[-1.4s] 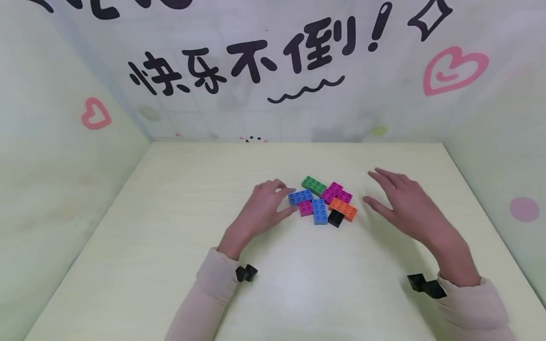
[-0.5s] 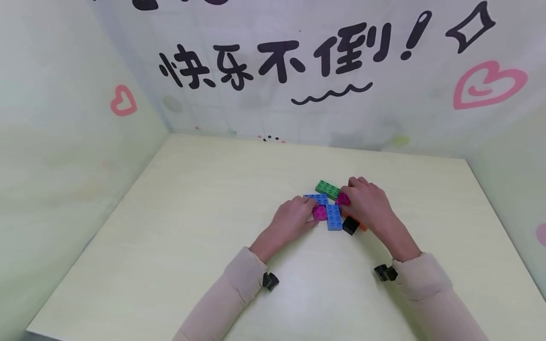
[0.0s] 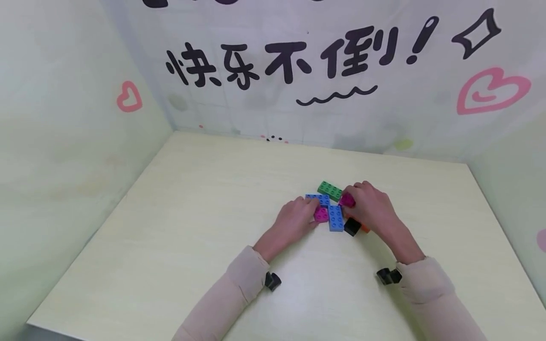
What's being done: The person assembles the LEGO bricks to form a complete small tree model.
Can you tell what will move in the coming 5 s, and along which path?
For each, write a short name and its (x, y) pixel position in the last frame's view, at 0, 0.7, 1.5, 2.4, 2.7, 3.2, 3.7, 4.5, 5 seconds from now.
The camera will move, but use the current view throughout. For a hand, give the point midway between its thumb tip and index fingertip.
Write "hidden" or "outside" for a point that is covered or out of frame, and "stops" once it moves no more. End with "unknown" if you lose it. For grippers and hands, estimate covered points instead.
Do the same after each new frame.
small magenta square brick: (322, 215) (321, 209) (336, 226) stops
small magenta square brick: (347, 200) (333, 245) (336, 235) stops
small magenta square brick: (368, 203) (368, 203) (368, 203) (368, 203) (368, 203) (368, 203) (371, 202) (375, 194) (345, 223)
left hand: (319, 217) (321, 211) (336, 228) (340, 230) stops
right hand: (347, 205) (333, 249) (337, 230) (340, 232) (346, 233) (347, 235) (375, 205) (381, 200) (351, 228)

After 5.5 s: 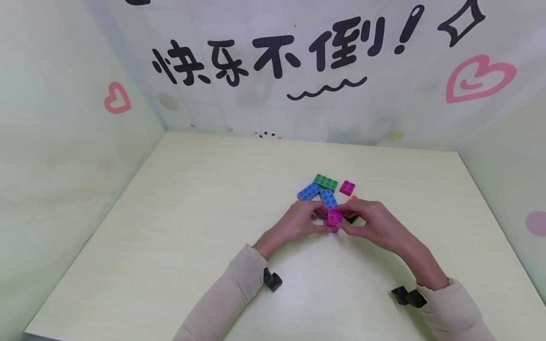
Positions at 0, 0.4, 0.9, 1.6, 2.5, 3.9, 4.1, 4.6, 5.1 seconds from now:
long blue brick: (309, 191) (309, 191) (309, 191) (309, 191) (312, 186) (325, 208) (327, 210) (327, 210) (332, 212)
left hand: (332, 224) (333, 224) (334, 218) (333, 220) (316, 188) (331, 214) (332, 215) (333, 216) (336, 218)

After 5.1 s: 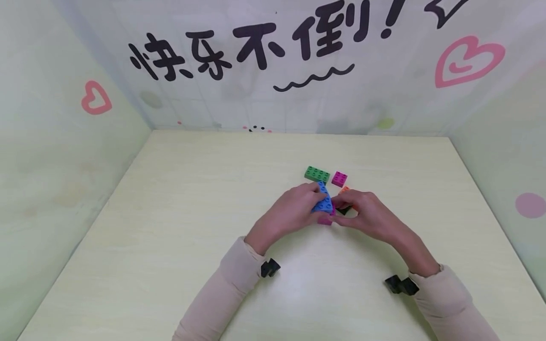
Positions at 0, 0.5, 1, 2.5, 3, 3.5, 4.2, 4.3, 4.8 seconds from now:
long orange brick: (346, 190) (346, 190) (346, 190) (346, 190) (346, 190) (351, 196) (347, 205) stops
right hand: (333, 216) (333, 215) (333, 215) (334, 216) (339, 211) (359, 203) (356, 209) stops

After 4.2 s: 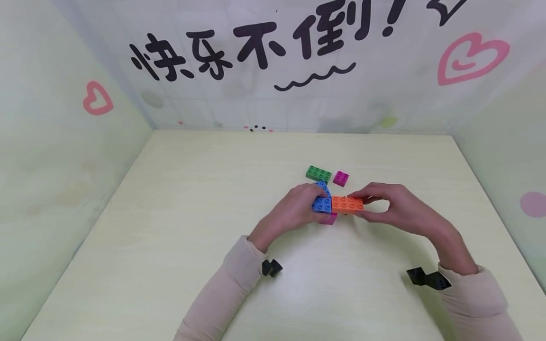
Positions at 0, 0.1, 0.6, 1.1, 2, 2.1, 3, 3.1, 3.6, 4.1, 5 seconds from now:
long orange brick: (347, 205) (347, 206) (347, 206) (348, 205) (344, 205) (345, 204) (354, 207) (354, 207) (358, 205) stops
long green brick: (319, 174) (319, 174) (319, 174) (319, 174) (319, 174) (319, 174) (319, 174) (321, 175) (321, 175) (322, 175) (327, 201)
left hand: (329, 210) (329, 211) (329, 211) (330, 211) (329, 211) (330, 211) (323, 189) (317, 178) (320, 173) (321, 179) (326, 205)
right hand: (358, 209) (358, 209) (357, 213) (343, 209) (339, 209) stops

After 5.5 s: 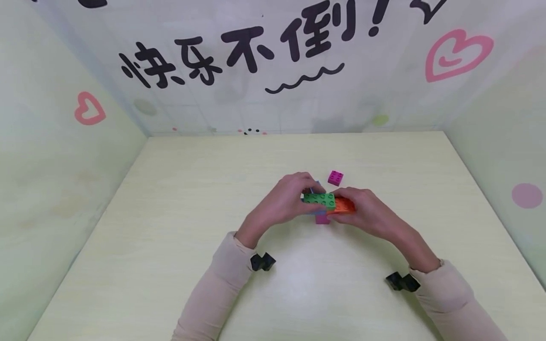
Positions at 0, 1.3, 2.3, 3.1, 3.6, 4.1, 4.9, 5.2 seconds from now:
small black square brick: hidden (343, 195) (357, 182) (342, 201) stops
right hand: (333, 212) (342, 209) (360, 186) (345, 204) stops

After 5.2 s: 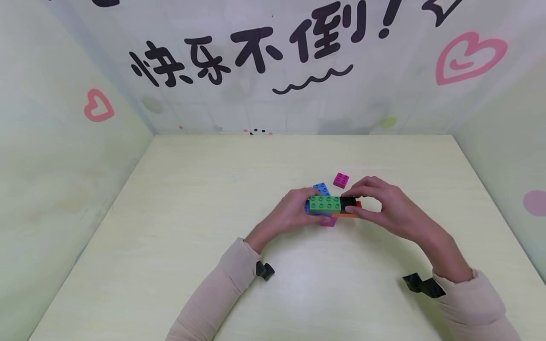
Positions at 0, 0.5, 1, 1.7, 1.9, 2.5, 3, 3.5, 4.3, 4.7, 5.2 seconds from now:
long blue brick: (314, 213) (315, 214) (314, 213) (316, 214) (316, 214) (314, 213) (315, 215) (326, 215) stops
long blue brick: (322, 189) (322, 189) (322, 189) (323, 191) (323, 192) (319, 178) (334, 199) stops
long orange brick: (346, 215) (357, 211) (360, 210) (361, 210) (362, 210) (360, 210) (360, 210) (360, 209) (361, 208) (361, 207) (352, 214)
left hand: (326, 210) (327, 212) (315, 186) (325, 194) (326, 195) (318, 183) (332, 204) stops
right hand: (350, 209) (341, 213) (340, 213) (341, 213) (341, 213) (339, 213) (342, 213) (343, 214) (344, 214) (341, 210) (348, 204)

